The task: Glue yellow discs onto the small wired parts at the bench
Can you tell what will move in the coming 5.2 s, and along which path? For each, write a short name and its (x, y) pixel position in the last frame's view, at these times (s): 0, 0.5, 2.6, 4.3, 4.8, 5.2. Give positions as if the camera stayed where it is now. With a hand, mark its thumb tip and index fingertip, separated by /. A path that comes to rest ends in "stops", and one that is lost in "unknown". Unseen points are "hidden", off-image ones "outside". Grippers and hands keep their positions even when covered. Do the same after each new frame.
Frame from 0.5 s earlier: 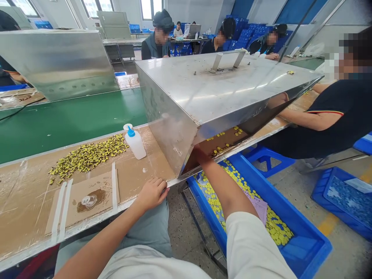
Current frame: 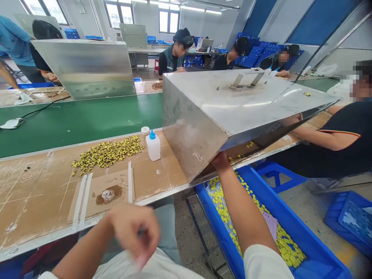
handful of yellow discs: hidden hidden (79, 184) (68, 183) stops
left hand: (150, 255)/(151, 234) (32, 204)/(20, 226) (87, 170)/(93, 166) (73, 176)/(79, 168) (74, 173)/(78, 171) (75, 169)/(81, 174)

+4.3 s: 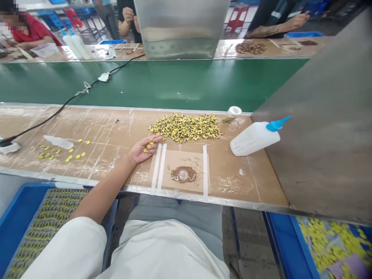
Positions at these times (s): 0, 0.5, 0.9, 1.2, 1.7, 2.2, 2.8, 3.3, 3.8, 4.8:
handful of yellow discs: (149, 146) (149, 146) (154, 146) (156, 146) (158, 146) (160, 147) (155, 147) (158, 150) stops
yellow disc: hidden hidden hidden (168, 149) (170, 145) (168, 145) (164, 139) (168, 144) stops
left hand: (153, 141)/(158, 135) (154, 138)/(157, 137) (160, 136)/(163, 142) (168, 142)/(169, 148) (167, 146)/(175, 144) (166, 146)/(173, 144) (162, 138)/(167, 136) (166, 144)/(169, 142) (167, 145)/(170, 140) (168, 147)/(170, 142)

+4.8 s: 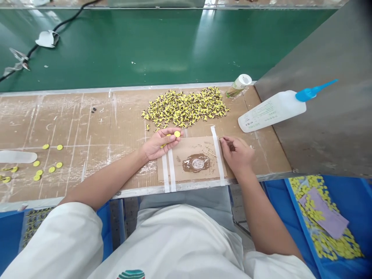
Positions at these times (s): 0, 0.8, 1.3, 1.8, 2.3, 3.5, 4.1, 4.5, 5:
handful of yellow discs: (166, 140) (165, 150) (164, 152) (164, 151) (165, 152) (172, 155) (172, 154) (171, 154) hidden
yellow disc: (177, 134) (178, 143) (180, 143) (179, 142) (180, 143) (187, 156) stops
small yellow and black wired part: (223, 139) (207, 160) (203, 162) (203, 163) (205, 162) (190, 156) (188, 156) stops
left hand: (176, 138)/(177, 131) (177, 146)/(178, 139) (177, 146)/(180, 140) (176, 145)/(179, 139) (177, 145)/(181, 139) (185, 156)/(191, 152) (184, 156)/(190, 152) (184, 157)/(190, 152) (186, 157)/(190, 155)
right hand: (223, 141)/(222, 140) (209, 166)/(213, 161) (204, 166)/(206, 162) (207, 167)/(206, 162) (207, 167)/(209, 163) (195, 156)/(200, 153) (192, 160)/(195, 155) stops

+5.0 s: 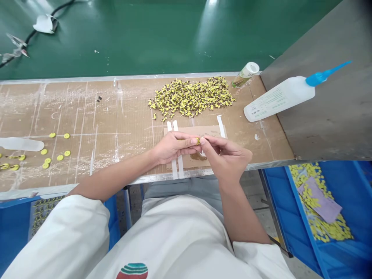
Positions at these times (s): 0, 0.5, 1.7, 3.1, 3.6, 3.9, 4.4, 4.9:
handful of yellow discs: hidden hidden (140, 167) (138, 167) (157, 180) (161, 186) (157, 168) (152, 165)
yellow disc: (198, 142) (184, 144) (150, 142) (142, 136) stops
yellow disc: hidden hidden hidden hidden (162, 166) (167, 168) (159, 150) (156, 147)
small yellow and black wired part: (199, 141) (185, 143) (151, 141) (141, 134) stops
left hand: (198, 140)/(200, 140) (184, 145)/(187, 142) (135, 148)/(141, 147) (127, 154)/(131, 161) (158, 163)/(164, 160) (165, 170)/(170, 162) (158, 153)/(157, 146) (158, 150)/(154, 144)
right hand: (203, 141)/(206, 137) (188, 143)/(191, 139) (150, 140)/(153, 134) (142, 172)/(144, 167) (161, 170)/(159, 162) (168, 172)/(172, 149) (186, 117)/(191, 113) (186, 107)/(186, 108)

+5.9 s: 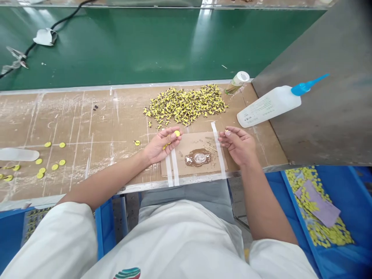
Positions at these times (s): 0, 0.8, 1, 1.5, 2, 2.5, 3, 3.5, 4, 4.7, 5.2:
handful of yellow discs: (166, 146) (170, 140) (170, 140) (169, 140) hidden hidden hidden hidden hidden (177, 171) (176, 171)
yellow disc: (177, 133) (179, 138) (179, 138) (179, 138) (179, 138) (180, 139) (179, 138) (192, 161) (193, 164) stops
small yellow and black wired part: (226, 133) (218, 148) (223, 149) (205, 156) (206, 155) (205, 155) (222, 153) (206, 161) (199, 165) (195, 165) (195, 167)
left hand: (176, 136)/(177, 130) (179, 142)/(179, 135) (179, 141)/(179, 134) (179, 140)/(179, 135) (178, 140)/(180, 135) (179, 141)/(180, 135) (180, 140)/(180, 135) (191, 162)/(194, 156) (193, 166)/(194, 158) (193, 167)/(192, 159) (192, 169)/(191, 160)
right hand: (225, 133)/(226, 130) (221, 149)/(222, 145) (224, 150)/(227, 147) (208, 160)/(209, 157) (208, 159)/(211, 156) (206, 159)/(207, 156) (227, 153)/(230, 152) (212, 162)/(218, 158) (204, 166)/(210, 162) (199, 169)/(206, 167) (200, 172)/(205, 169)

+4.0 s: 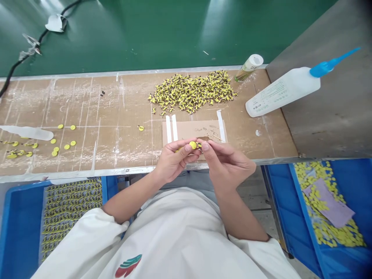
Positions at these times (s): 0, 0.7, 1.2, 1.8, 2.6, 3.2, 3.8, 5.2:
handful of yellow discs: hidden (177, 151) (176, 152) hidden hidden hidden hidden (134, 165)
yellow disc: (193, 145) (191, 146) (191, 147) (174, 155) (170, 152) (167, 153) (152, 152) (136, 136)
small yellow and black wired part: (199, 145) (195, 146) (194, 148) (176, 155) (172, 151) (168, 152) (154, 150) (136, 134)
left hand: (192, 146)/(195, 141) (192, 148)/(193, 141) (192, 149)/(192, 143) (176, 156)/(175, 150) (172, 153)/(172, 147) (166, 154)/(168, 148) (149, 154)/(153, 148) (123, 154)/(135, 147)
right hand: (204, 146)/(210, 142) (199, 150)/(206, 146) (199, 152)/(204, 148) (179, 156)/(182, 155) (177, 152)/(179, 147) (172, 149)/(176, 146) (159, 147)/(163, 141) (138, 174)/(137, 165)

